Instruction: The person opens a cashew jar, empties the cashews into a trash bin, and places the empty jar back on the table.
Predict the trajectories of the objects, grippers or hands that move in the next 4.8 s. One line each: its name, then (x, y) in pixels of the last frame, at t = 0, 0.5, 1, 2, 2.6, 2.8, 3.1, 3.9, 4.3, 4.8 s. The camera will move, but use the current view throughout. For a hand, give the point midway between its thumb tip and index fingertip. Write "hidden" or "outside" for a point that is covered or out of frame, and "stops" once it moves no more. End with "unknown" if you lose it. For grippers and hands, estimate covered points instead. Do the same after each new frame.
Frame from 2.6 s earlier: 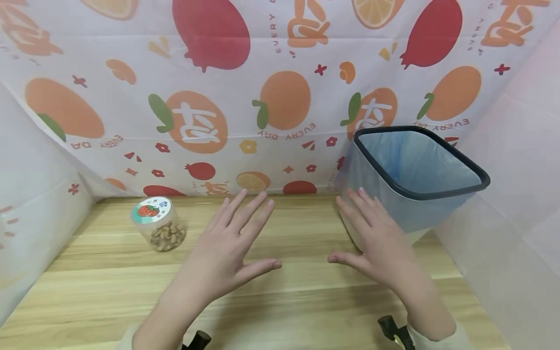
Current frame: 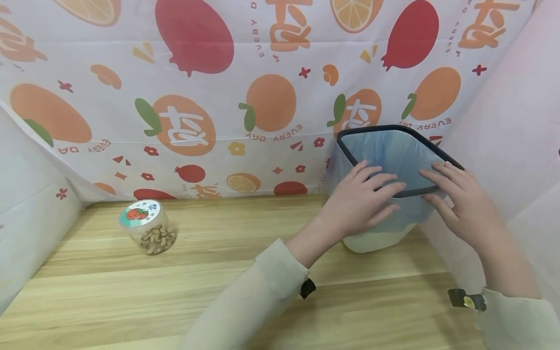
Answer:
trash bin with blue liner: (387, 187) (378, 189) (361, 190) (343, 191) (331, 191) (328, 191) (323, 191) (314, 194) (309, 193) (301, 195)
left hand: (388, 197) (372, 197) (352, 198) (328, 200) (314, 201) (311, 201) (304, 202) (290, 204) (282, 203) (273, 204)
right hand: (408, 185) (398, 188) (378, 187) (357, 191) (344, 191) (340, 191) (335, 190) (323, 192) (316, 192) (307, 192)

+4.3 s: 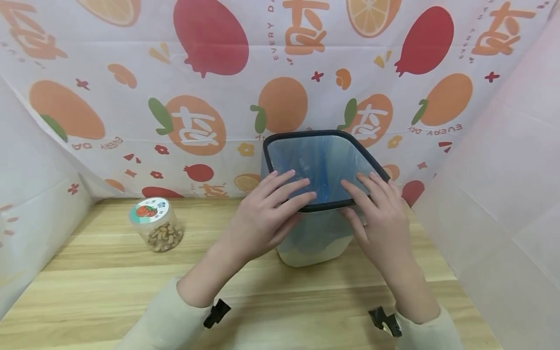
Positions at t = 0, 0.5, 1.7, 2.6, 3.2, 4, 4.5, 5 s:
trash bin with blue liner: (320, 196) (313, 197) (294, 196) stops
left hand: (294, 206) (285, 206) (251, 201) (213, 206) (154, 209) (150, 210) (151, 211) (152, 214)
right hand: (328, 195) (319, 195) (286, 195) (258, 219) (173, 286) (147, 239) (145, 225) (143, 227)

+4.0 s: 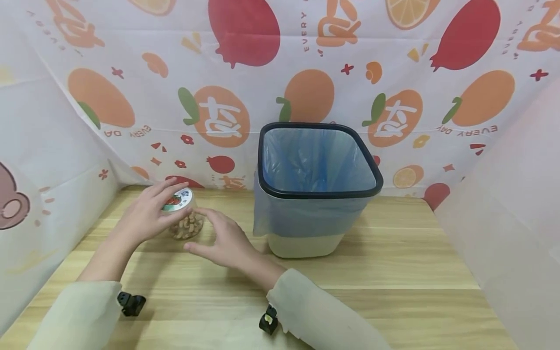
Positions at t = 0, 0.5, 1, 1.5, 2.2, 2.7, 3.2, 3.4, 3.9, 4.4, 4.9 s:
clear plastic cashew jar: (183, 219) (184, 218) (184, 220) (192, 221) (229, 256) (262, 270) (286, 264) (299, 261) (307, 275) (313, 284) (305, 281)
round jar lid with label: (176, 200) (177, 201) (177, 204) (181, 211) (215, 247) (247, 261) (270, 255) (282, 252) (290, 265) (293, 276) (290, 276)
left hand: (174, 199) (175, 200) (176, 203) (182, 209) (218, 243) (248, 264) (268, 260) (278, 258) (285, 270) (296, 282) (291, 273)
right hand: (171, 227) (169, 214) (167, 215) (172, 220) (202, 250) (230, 267) (254, 261) (266, 257) (279, 270) (277, 282) (272, 279)

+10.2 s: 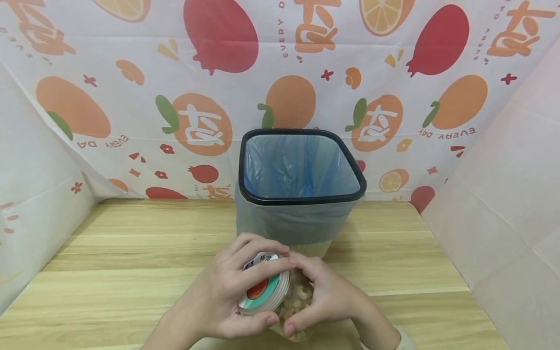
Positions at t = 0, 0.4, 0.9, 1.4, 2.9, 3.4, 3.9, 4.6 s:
clear plastic cashew jar: (287, 296) (284, 285) (285, 289) (286, 292) (284, 285) (287, 302) (284, 284) (288, 302)

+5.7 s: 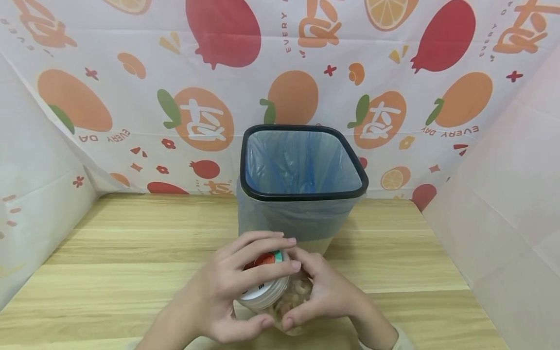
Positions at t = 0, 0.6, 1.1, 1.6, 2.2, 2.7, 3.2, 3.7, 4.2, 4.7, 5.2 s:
clear plastic cashew jar: (285, 291) (284, 280) (285, 280) (285, 276) (279, 274) stops
round jar lid with label: (263, 278) (259, 270) (259, 270) (248, 262) (221, 245) (213, 221) (206, 215) (203, 217) (201, 224) (202, 228) (202, 232)
left hand: (273, 295) (270, 274) (270, 273) (261, 263) (220, 235) (195, 235) (186, 232) (202, 213) (205, 224) (203, 227) (202, 231)
right hand: (262, 286) (253, 284) (254, 282) (257, 278) (259, 275) unknown

